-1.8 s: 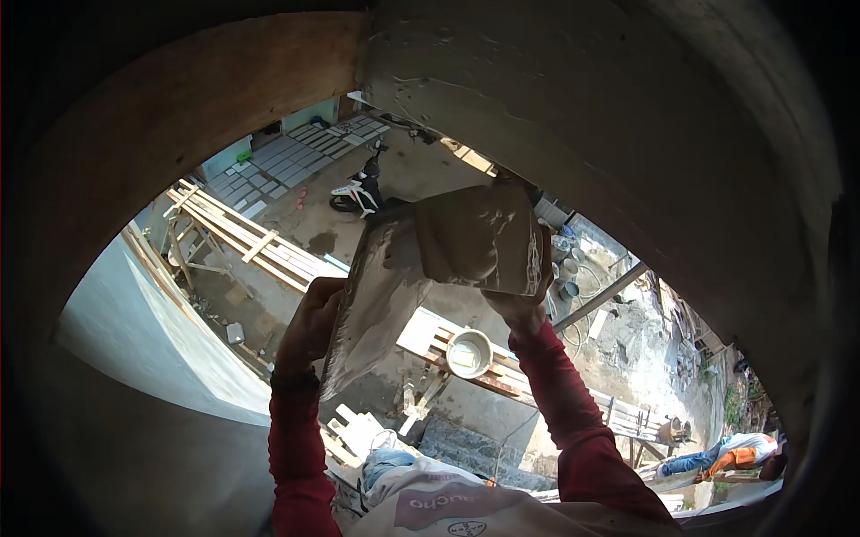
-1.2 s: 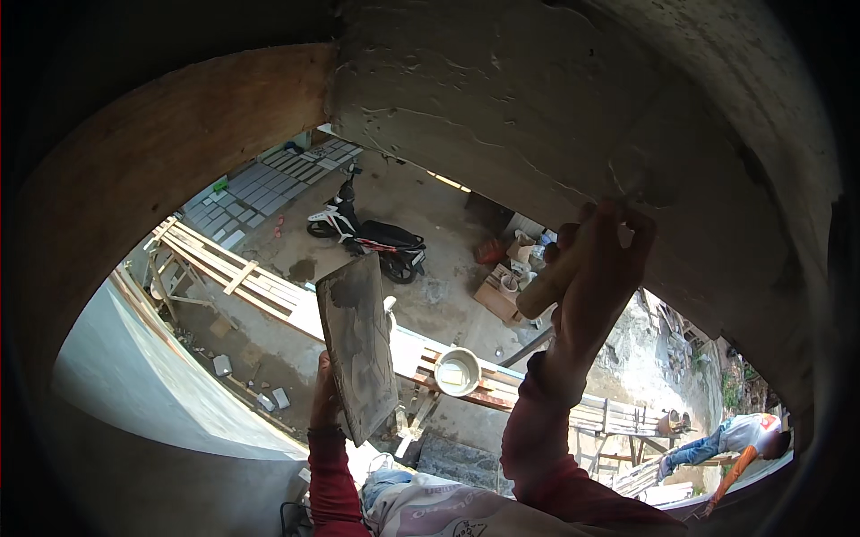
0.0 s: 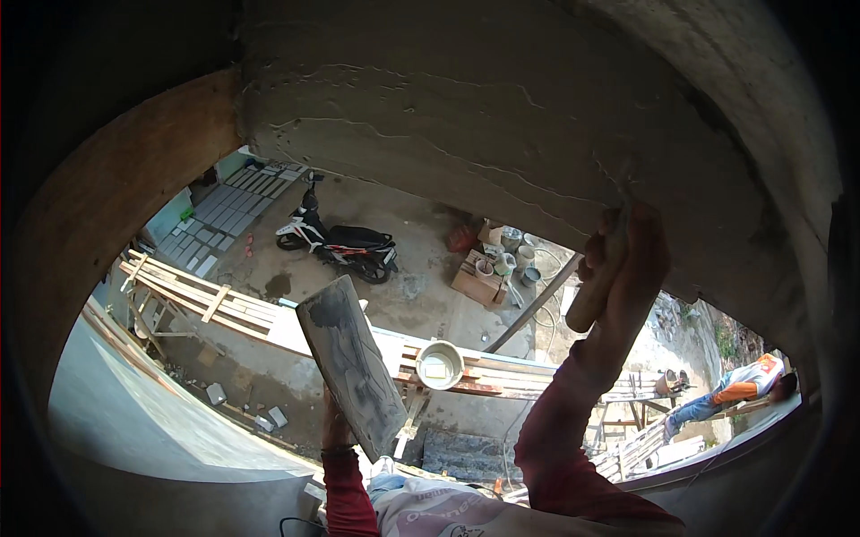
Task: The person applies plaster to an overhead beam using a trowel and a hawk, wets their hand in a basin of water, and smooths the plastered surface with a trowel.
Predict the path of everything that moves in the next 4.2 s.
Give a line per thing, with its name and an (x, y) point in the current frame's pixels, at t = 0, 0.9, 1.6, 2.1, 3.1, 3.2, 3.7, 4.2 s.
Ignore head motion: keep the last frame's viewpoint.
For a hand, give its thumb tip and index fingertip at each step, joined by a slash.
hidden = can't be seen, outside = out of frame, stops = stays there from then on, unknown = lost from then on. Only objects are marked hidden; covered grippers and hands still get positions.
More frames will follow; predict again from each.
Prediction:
large rectangular plastering float (hawk): (352, 367) (329, 382) (336, 384) (332, 386) (319, 380) (322, 371) (322, 397) (342, 370)
small wooden-handled trowel: (622, 181) (312, 118) (301, 69) (569, 144) (709, 271) (684, 258) (288, 116) (618, 175)
left hand: (335, 391)/(338, 370) (325, 413)/(318, 391) (333, 416)/(321, 393) (329, 411)/(324, 392) (318, 404)/(318, 388) (325, 397)/(324, 381) (319, 415)/(320, 399) (342, 396)/(348, 382)
right hand: (635, 205)/(618, 214) (313, 149)/(320, 155) (281, 99)/(297, 104) (575, 173)/(568, 181) (711, 292)/(704, 287) (686, 285)/(680, 282) (266, 166)/(283, 164) (614, 203)/(606, 212)

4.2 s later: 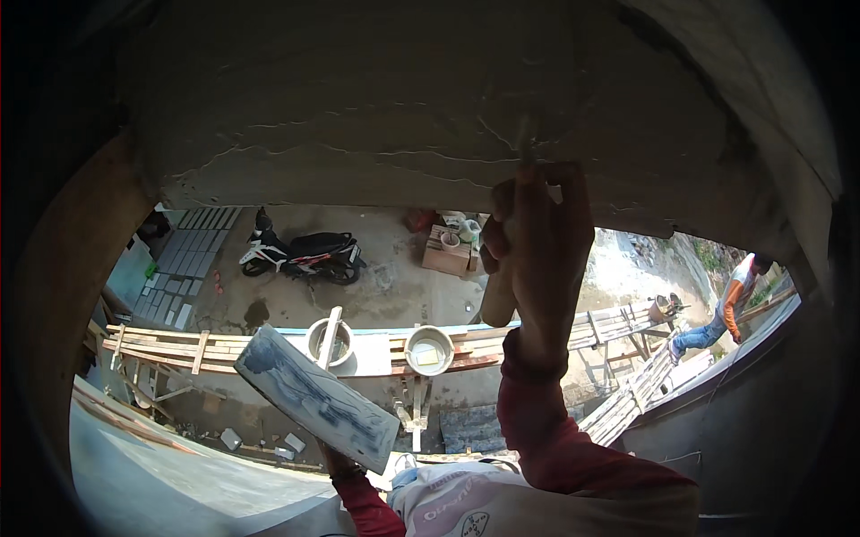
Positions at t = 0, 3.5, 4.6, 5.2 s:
large rectangular plastering float (hawk): (317, 397) (345, 376) (325, 385) (317, 414)
small wooden-handled trowel: (527, 132) (664, 228) (641, 227) (294, 191)
left hand: (324, 423)/(328, 406) (336, 404)/(346, 388) (326, 411)/(335, 396) (318, 437)/(323, 420)
right hand: (529, 168)/(523, 179) (663, 248)/(660, 249) (643, 257)/(643, 256) (303, 269)/(322, 260)

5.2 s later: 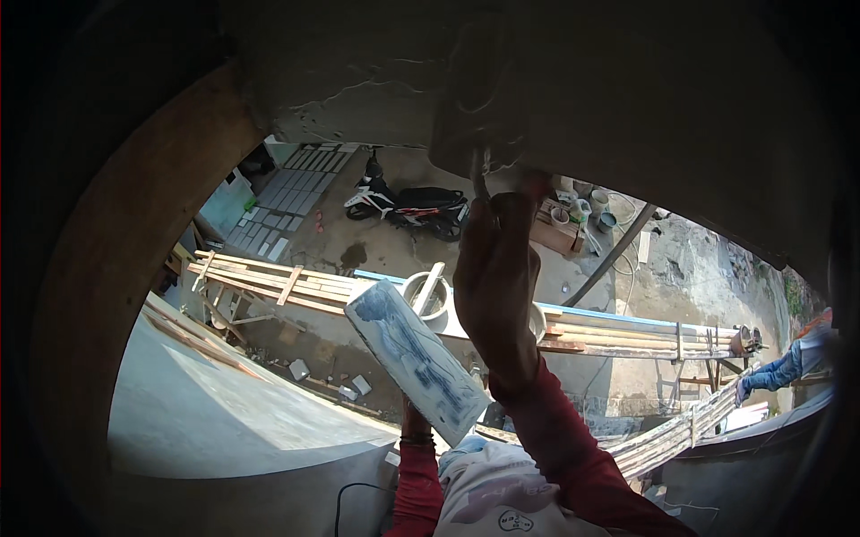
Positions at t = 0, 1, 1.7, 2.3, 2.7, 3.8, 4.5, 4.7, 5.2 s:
large rectangular plastering float (hawk): (417, 361) (355, 325) (350, 373) (360, 389) (369, 385) (400, 370) (554, 362) (411, 332) (369, 396)
small wooden-handled trowel: (478, 128) (513, 313) (356, 142) (329, 126) (521, 150) (623, 186) (607, 389) (600, 358) (532, 265)
left hand: (410, 384)/(420, 369) (369, 371)/(371, 351) (379, 408)/(364, 389) (398, 418)/(383, 400) (401, 413)/(385, 394) (403, 392)/(409, 377) (514, 387)/(526, 375) (423, 361)/(432, 344) (350, 404)/(355, 386)
right hand: (476, 211)/(497, 206) (566, 342)/(563, 337) (348, 231)/(360, 217) (317, 193)/(328, 201) (511, 234)/(504, 243) (588, 276)/(590, 281) (650, 401)/(656, 416) (624, 403)/(632, 399) (539, 316)/(552, 301)

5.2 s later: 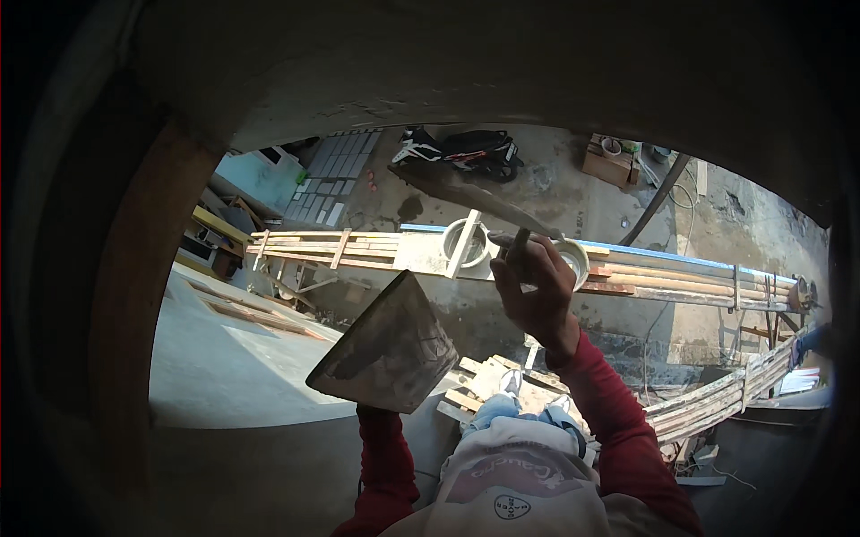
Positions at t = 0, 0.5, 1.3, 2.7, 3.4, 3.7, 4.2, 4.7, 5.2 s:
large rectangular plastering float (hawk): (387, 348) (403, 303) hidden hidden hidden hidden hidden hidden hidden
small wooden-handled trowel: (484, 208) (489, 204) (780, 213) (459, 318) hidden hidden outside hidden hidden
left hand: (367, 356)/(375, 339) (405, 330)/(414, 314) unknown
right hand: (501, 263)/(509, 246) (491, 282)/(502, 277) (766, 284)/(734, 285) (520, 315)/(519, 299) (816, 169)/(792, 171) unknown

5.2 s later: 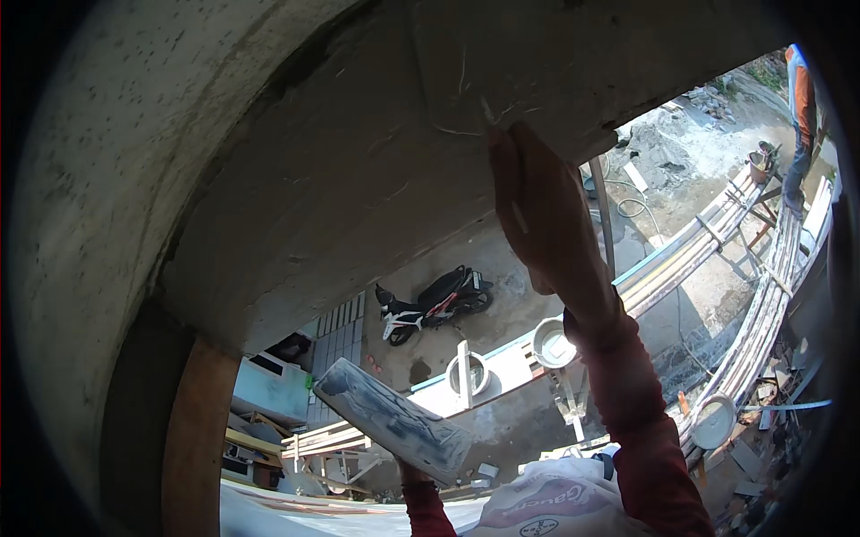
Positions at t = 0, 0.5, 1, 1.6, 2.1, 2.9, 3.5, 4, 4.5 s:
large rectangular plastering float (hawk): hidden hidden (436, 410) (571, 385) (588, 410) (558, 450) (575, 443) (567, 437) (562, 434)
small wooden-handled trowel: (477, 94) (255, 289) (699, 108) (677, 494) (710, 428) hidden hidden hidden hidden
right hand: (497, 147)/(504, 165) (301, 320)/(310, 316) (720, 178)/(717, 185) (668, 504)/(663, 510) (703, 450)/(707, 452) (560, 348)/(562, 341) (568, 340)/(568, 339) (560, 347)/(564, 344) (560, 351)/(559, 347)

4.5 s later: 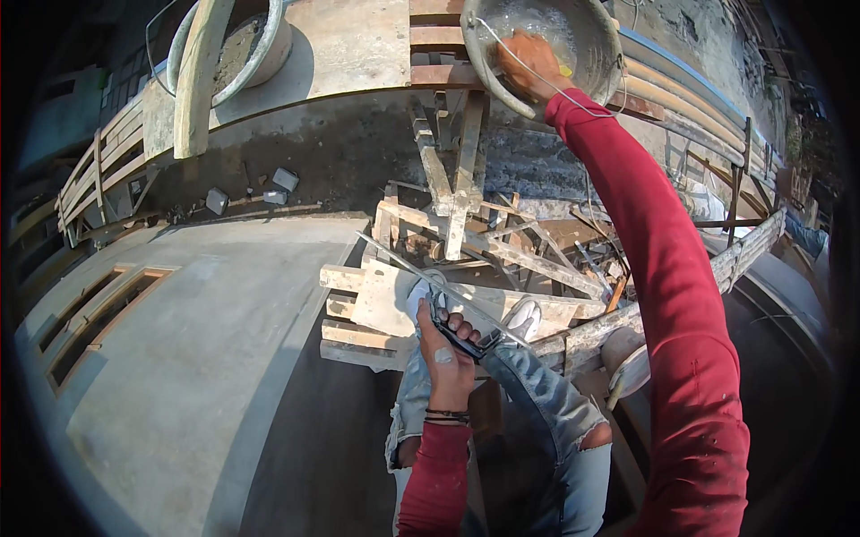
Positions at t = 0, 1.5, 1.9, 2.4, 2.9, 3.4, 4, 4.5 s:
large rectangular plastering float (hawk): (443, 291) (358, 413) (290, 518) hidden hidden hidden hidden hidden
left hand: (423, 302)/(447, 319) (345, 428)/(367, 392) outside/(290, 498) unknown
right hand: (505, 57)/(506, 47) (672, 160)/(658, 163) (646, 265)/(649, 247) (615, 435)/(644, 383) unknown

